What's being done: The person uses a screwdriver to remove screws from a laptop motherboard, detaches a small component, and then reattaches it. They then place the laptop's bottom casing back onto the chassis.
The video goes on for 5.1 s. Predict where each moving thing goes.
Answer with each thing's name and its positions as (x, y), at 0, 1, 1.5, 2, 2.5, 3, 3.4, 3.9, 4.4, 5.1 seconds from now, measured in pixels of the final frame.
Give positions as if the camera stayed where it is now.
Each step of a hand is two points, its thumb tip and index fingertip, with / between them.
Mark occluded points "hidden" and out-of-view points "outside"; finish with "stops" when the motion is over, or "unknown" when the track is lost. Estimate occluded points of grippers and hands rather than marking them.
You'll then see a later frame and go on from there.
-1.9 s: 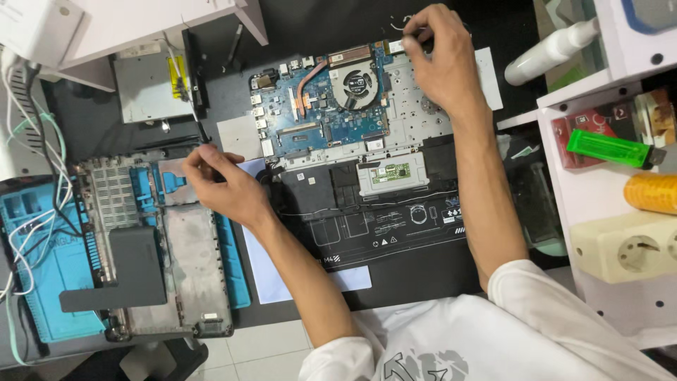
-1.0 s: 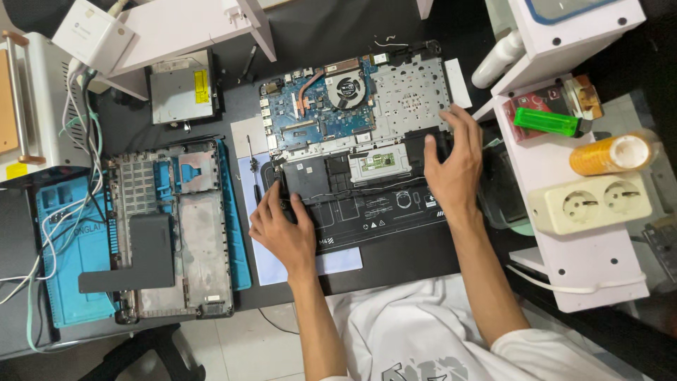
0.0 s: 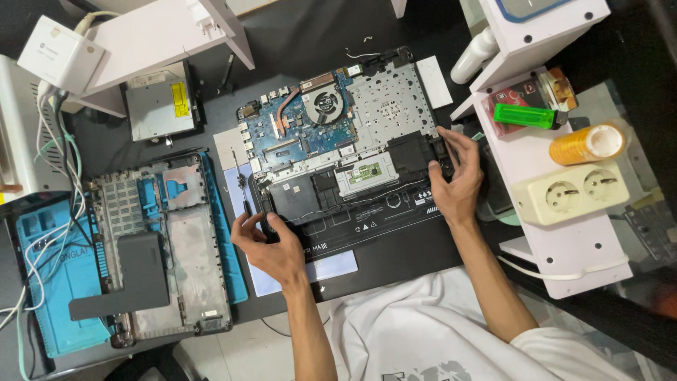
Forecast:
open laptop chassis with blue motherboard: (343, 139) (340, 138) (341, 134) (335, 130) (342, 124) stops
left hand: (271, 216)/(246, 215) (273, 211)/(255, 204) (273, 209)/(257, 202) (270, 205)/(254, 201) (303, 142)/(290, 126) (356, 45)/(360, 45) (348, 50)/(355, 51) (363, 41)/(362, 42) (358, 60)/(368, 54) (361, 74)/(356, 49)
right hand: (434, 163)/(449, 133) (437, 162)/(440, 140) (433, 158)/(436, 143) (387, 53)/(378, 34) (384, 55)/(374, 45) (383, 54)/(380, 37) (384, 52)/(379, 41) (385, 53)/(380, 43) (384, 56)/(380, 48) (383, 54)/(377, 49)

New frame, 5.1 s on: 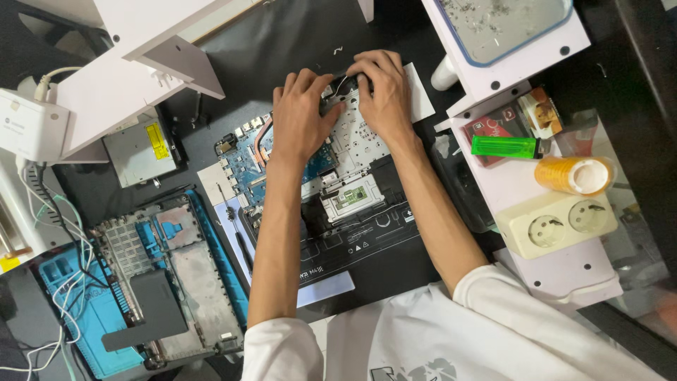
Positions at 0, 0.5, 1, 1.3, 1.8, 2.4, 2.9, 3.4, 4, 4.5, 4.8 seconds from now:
left hand: (339, 105)/(330, 79) (336, 80)/(334, 79) (329, 86)/(334, 77) (331, 63)/(332, 54) (325, 74)/(331, 72) (317, 82)/(329, 77) (317, 79)/(323, 82) (304, 77)/(322, 60) (316, 60)/(320, 56) (299, 218)/(292, 199) (269, 282)/(258, 268)
right hand: (361, 78)/(353, 73) (362, 78)/(357, 64) (363, 78)/(358, 64) (360, 79)/(356, 67) (362, 79)/(351, 68) (364, 86)/(343, 71) (366, 89)/(339, 75) (349, 86)/(338, 76) (348, 85)/(338, 76) (350, 90)/(336, 81) (351, 92)/(330, 81)

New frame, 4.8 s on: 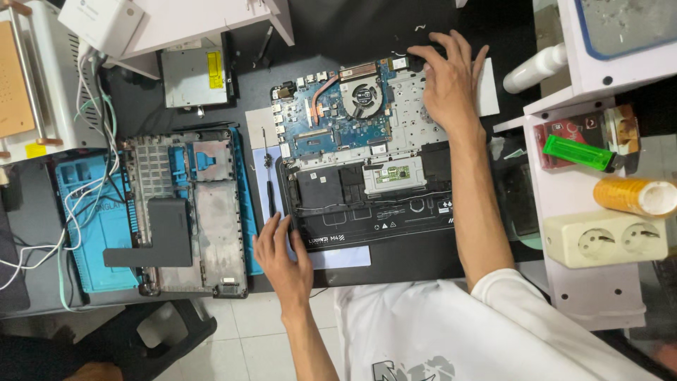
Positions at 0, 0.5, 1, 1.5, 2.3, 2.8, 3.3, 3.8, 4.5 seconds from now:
left hand: (296, 233)/(289, 217) (354, 141)/(353, 123) (400, 55)/(407, 49) (392, 53)/(406, 49) (393, 51)/(405, 47) (392, 45)/(397, 50) (393, 40)/(397, 46) (412, 27)/(397, 53) (415, 4)/(402, 50)
right hand: (428, 69)/(411, 53) (435, 67)/(417, 46) (434, 64)/(421, 39) (430, 63)/(422, 46) stops

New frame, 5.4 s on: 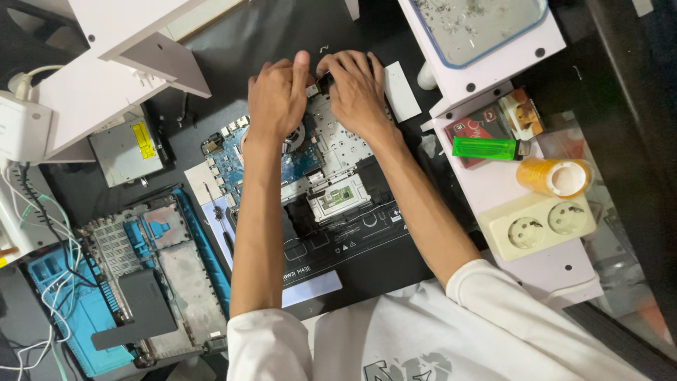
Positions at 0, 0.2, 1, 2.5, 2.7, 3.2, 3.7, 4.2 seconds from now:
left hand: (304, 54)/(309, 84) (314, 59)/(309, 82) (288, 44)/(296, 60) (260, 84)/(275, 76) (274, 123)/(281, 110) (250, 205)/(266, 185) (289, 125)/(297, 107) (299, 72)/(310, 74)
right hand: (338, 88)/(323, 70) (337, 86)/(321, 64) (337, 88)/(320, 76) (331, 90)/(322, 85) (331, 92)/(320, 87) (331, 92)/(316, 89) (332, 95)/(318, 90) (336, 92)/(316, 64)

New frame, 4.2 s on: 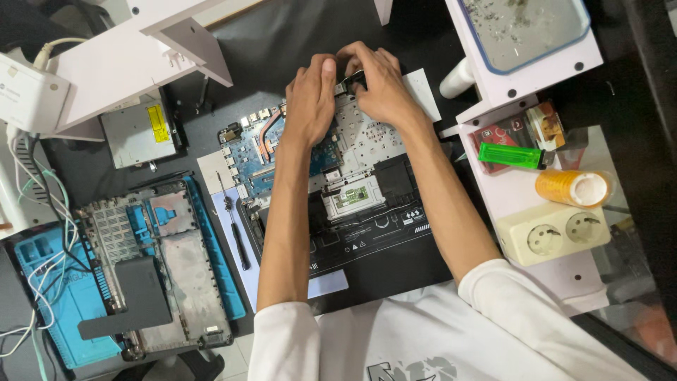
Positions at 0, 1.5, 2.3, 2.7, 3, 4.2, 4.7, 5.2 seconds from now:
left hand: (328, 63)/(336, 67) (348, 59)/(344, 45) (315, 61)/(316, 42) (329, 63)/(340, 77) (341, 68)/(337, 87) (325, 57)/(337, 66) (341, 61)/(337, 81) (332, 67)/(334, 87)
right hand: (358, 87)/(342, 58) (362, 85)/(343, 43) (358, 86)/(347, 47) (359, 85)/(345, 48) (361, 85)/(344, 47) (364, 82)/(340, 49) (362, 81)/(351, 78) (361, 86)/(354, 82)

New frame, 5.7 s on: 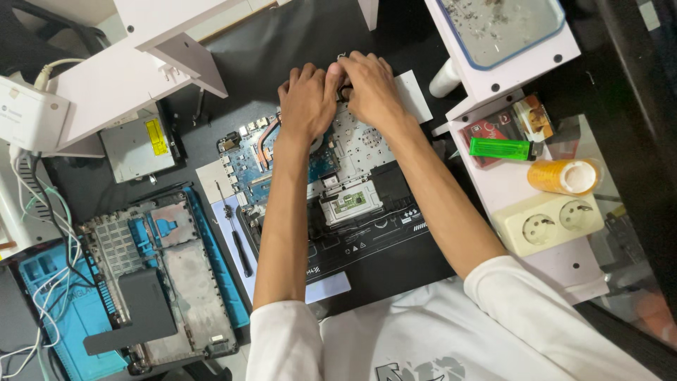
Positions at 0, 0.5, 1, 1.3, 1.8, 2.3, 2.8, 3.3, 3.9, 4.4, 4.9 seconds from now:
laptop bottom casing: (158, 282) (158, 282) (158, 282) (158, 282) (158, 282) (158, 282) (171, 307) (137, 338) (215, 298) (214, 291) (210, 294)
black L-shaped cover panel: (143, 309) (143, 309) (143, 309) (143, 309) (143, 309) (143, 309) (156, 336) (122, 366) (178, 330) (191, 316) (157, 316)
left hand: (334, 66)/(331, 86) (331, 42)/(328, 81) (302, 66)/(320, 87) (263, 165)/(282, 155) (263, 275)/(267, 282) (240, 305)/(214, 307) (219, 341)/(213, 342) outside (269, 337)/(263, 338) (275, 325)/(267, 324) (267, 336)/(257, 333)
right hand: (349, 91)/(340, 77) (349, 91)/(340, 83) (343, 90)/(340, 84) (346, 92)/(342, 83) (361, 122)/(370, 121) (377, 181)/(384, 182) (350, 203)/(354, 204) (326, 221)/(341, 222) (276, 279)/(291, 280) (220, 300)/(159, 314) (194, 313)/(126, 310)

